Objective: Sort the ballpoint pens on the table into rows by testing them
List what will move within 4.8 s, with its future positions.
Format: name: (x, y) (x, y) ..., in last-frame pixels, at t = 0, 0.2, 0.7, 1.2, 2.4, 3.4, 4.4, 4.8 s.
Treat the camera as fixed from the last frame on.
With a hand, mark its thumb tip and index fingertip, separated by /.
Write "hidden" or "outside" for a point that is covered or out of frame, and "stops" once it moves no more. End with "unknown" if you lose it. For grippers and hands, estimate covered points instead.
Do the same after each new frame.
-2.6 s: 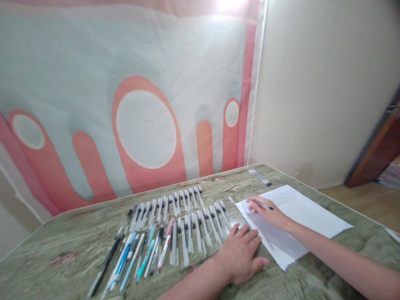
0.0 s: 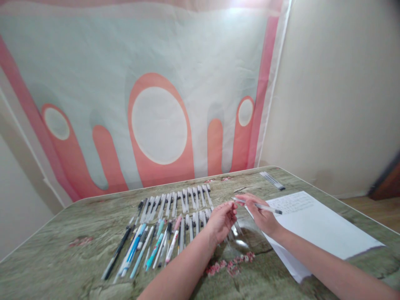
clear pen with black end: (259, 206) (263, 209) (264, 206) (264, 206) (262, 209) (261, 208) (247, 213) (246, 219)
right hand: (248, 202)/(239, 199) (243, 204)/(241, 203) (245, 202)/(246, 207) (245, 203)/(246, 207) (243, 205)/(244, 209) (243, 206)/(243, 209) (244, 205)/(238, 198) (239, 210)/(233, 201)

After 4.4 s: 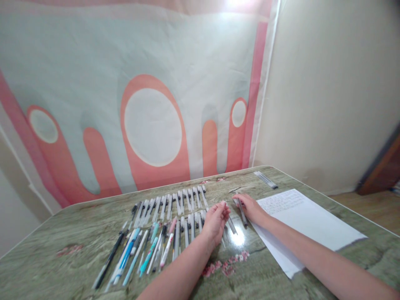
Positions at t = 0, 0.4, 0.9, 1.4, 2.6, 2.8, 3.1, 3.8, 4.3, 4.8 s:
clear pen with black end: (241, 213) (240, 219) (245, 221) (239, 219) (228, 208) (224, 207) (220, 203) (259, 180) stops
left hand: (224, 203)/(225, 206) (228, 205)/(227, 202) (222, 203)/(218, 201) (224, 203)/(221, 202) (227, 204)/(214, 194) (224, 203)/(210, 193) (216, 200)/(201, 193) (238, 228)/(245, 213) (238, 229)/(246, 227) (220, 210)/(222, 202)
right hand: (238, 205)/(233, 199) (234, 210)/(227, 202) (236, 218)/(229, 212) (234, 216)/(230, 215) (236, 219)/(228, 217) (233, 217)/(227, 214) (232, 212)/(229, 209) (267, 185)/(267, 188) (268, 184)/(269, 182) (234, 213)/(236, 212)

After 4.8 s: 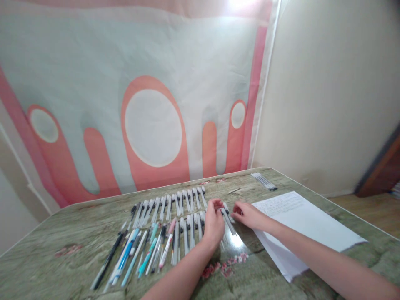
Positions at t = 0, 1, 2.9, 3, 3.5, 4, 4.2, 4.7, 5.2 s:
clear pen with black end: (229, 215) (229, 212) (200, 203) (200, 203) (198, 203) (201, 205) (214, 207) (215, 203) (211, 205)
left hand: (220, 211)/(221, 203) (220, 211)/(219, 202) (199, 200)/(201, 202) (199, 200)/(201, 202) (198, 201)/(198, 202) (209, 201)/(210, 204) (220, 203)/(221, 207) (213, 201)/(214, 204) (213, 202)/(214, 206)
right hand: (233, 214)/(235, 213) (235, 220)/(238, 221) (233, 211)/(235, 215) (233, 210)/(235, 215) (236, 206)/(237, 211) (236, 204)/(238, 208) (238, 202)/(235, 206) (232, 212)/(227, 209) (231, 214)/(229, 213)

